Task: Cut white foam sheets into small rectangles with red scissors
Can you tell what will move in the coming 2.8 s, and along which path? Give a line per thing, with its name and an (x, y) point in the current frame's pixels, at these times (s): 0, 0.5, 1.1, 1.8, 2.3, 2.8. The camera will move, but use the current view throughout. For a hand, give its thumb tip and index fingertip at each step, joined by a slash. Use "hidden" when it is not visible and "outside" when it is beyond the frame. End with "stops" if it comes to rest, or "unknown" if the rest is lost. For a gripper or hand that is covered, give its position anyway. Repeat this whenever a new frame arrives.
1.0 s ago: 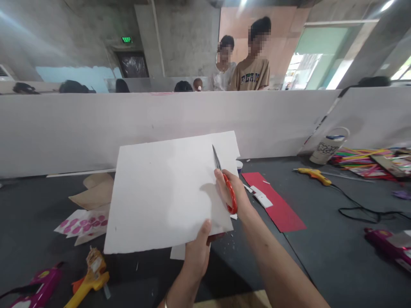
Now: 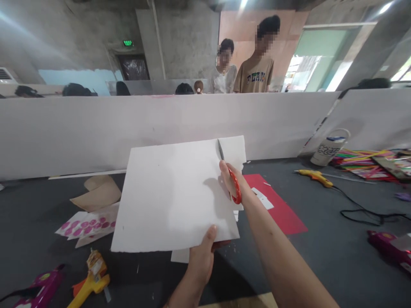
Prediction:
red and yellow handled scissors: (229, 174) (226, 173) (249, 186) (239, 212) (239, 209) (258, 199)
large white foam sheet: (175, 195) (175, 196) (149, 181) (159, 124) (176, 151) (176, 161)
long white foam strip: hidden hidden (228, 199) (228, 199) (228, 199) (241, 184)
left hand: (198, 221)/(193, 214) (199, 221)/(194, 217) (183, 213)/(170, 205) (138, 164)/(131, 166) (142, 168)/(135, 162) (146, 175)/(135, 165)
right hand: (205, 159)/(209, 174) (203, 164)/(210, 177) (224, 187)/(231, 188) (225, 215)/(224, 207) (224, 212)/(223, 204) (238, 200)/(240, 193)

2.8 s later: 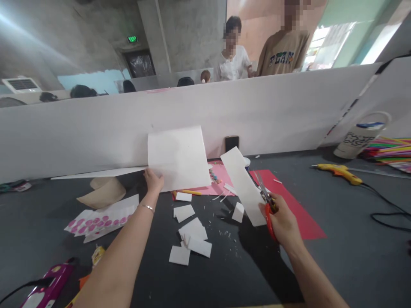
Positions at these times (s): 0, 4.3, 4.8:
red and yellow handled scissors: (267, 201) (265, 207) (253, 210)
long white foam strip: (244, 186) (229, 183) (215, 185)
right hand: (243, 201)/(247, 193) (241, 206)/(245, 199) (230, 208)/(235, 201)

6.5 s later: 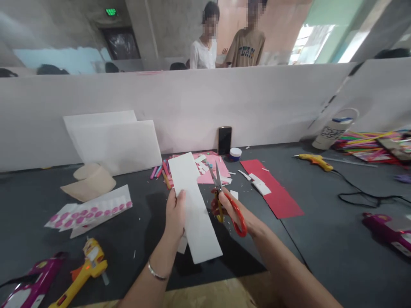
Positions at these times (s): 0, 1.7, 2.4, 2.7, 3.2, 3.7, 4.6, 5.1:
red and yellow handled scissors: (223, 198) hidden (220, 208) (220, 208) (222, 207) stops
long white foam strip: (194, 207) (204, 213) (205, 213) (205, 214) (207, 215) (209, 215) (209, 217) (212, 219)
left hand: (171, 188)/(171, 186) (181, 194)/(181, 196) (182, 194)/(182, 191) (182, 194)/(182, 192) (185, 195)/(184, 189) (188, 196)/(186, 193) (186, 196)/(186, 195) (188, 197)/(187, 198)

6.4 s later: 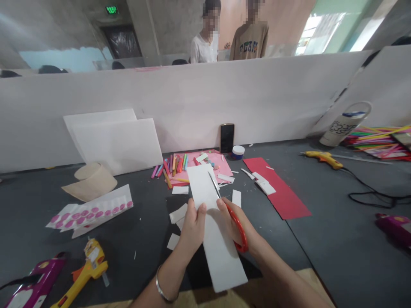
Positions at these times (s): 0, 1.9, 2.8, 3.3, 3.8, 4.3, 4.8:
red and yellow handled scissors: (225, 206) (225, 203) (226, 203) (226, 202) (227, 204) (230, 202) (253, 200)
long white foam strip: (214, 224) (217, 228) (218, 231) (219, 231) (217, 230) (223, 233) (217, 225)
left hand: (190, 200)/(189, 201) (190, 203)/(191, 199) (192, 204)/(192, 200) (192, 204)/(193, 201) (191, 203)/(191, 200) (196, 206)/(196, 204) (192, 201)/(192, 198)
right hand: (204, 194)/(203, 210) (203, 195)/(200, 207) (205, 194)/(201, 208) (205, 193)/(201, 208) (203, 195)/(197, 207) (207, 191)/(201, 208) (220, 194)/(229, 199)

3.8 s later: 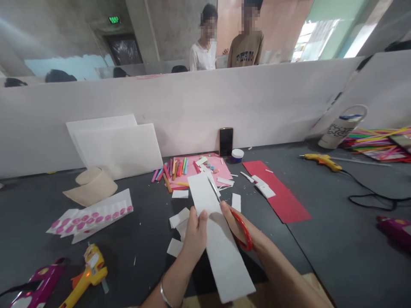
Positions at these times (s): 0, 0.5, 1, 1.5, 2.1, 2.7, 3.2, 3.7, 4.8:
red and yellow handled scissors: (226, 208) (228, 206) (252, 206) (258, 221) stops
long white foam strip: (218, 234) (224, 238) (218, 229) (223, 219) (236, 213) (233, 212) (237, 200) (252, 195) (254, 181)
small white foam rectangle: (179, 217) (179, 217) (179, 217) (179, 217) (185, 214) (192, 206) (191, 197) (200, 204) (210, 208)
left hand: (191, 207)/(192, 204) (197, 210)/(197, 208) (193, 205)/(193, 202) (200, 203)/(198, 197) (168, 216)/(171, 210) (176, 201)/(178, 200) (175, 193)/(175, 197) (182, 202)/(185, 205) (199, 217)/(193, 192)
right hand: (203, 199)/(198, 211) (207, 195)/(202, 212) (220, 197)/(229, 203) unknown

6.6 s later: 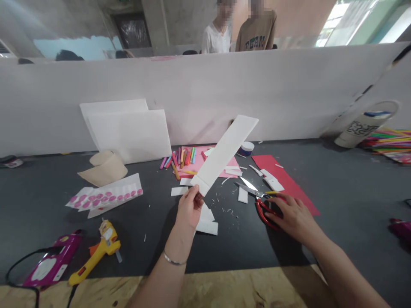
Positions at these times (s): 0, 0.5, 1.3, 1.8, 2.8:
red and yellow handled scissors: (262, 200) (272, 206) (235, 207) stops
long white foam strip: (225, 155) (223, 149) (235, 151) (236, 153) (237, 156)
left hand: (184, 184)/(182, 186) (183, 182)/(182, 184) (188, 183)/(187, 186) (189, 183)/(188, 187) (190, 183)/(190, 185)
right hand: (253, 208)/(251, 200) (247, 207)/(246, 194) (210, 208)/(214, 211) (209, 208)/(215, 213) (209, 207)/(217, 215)

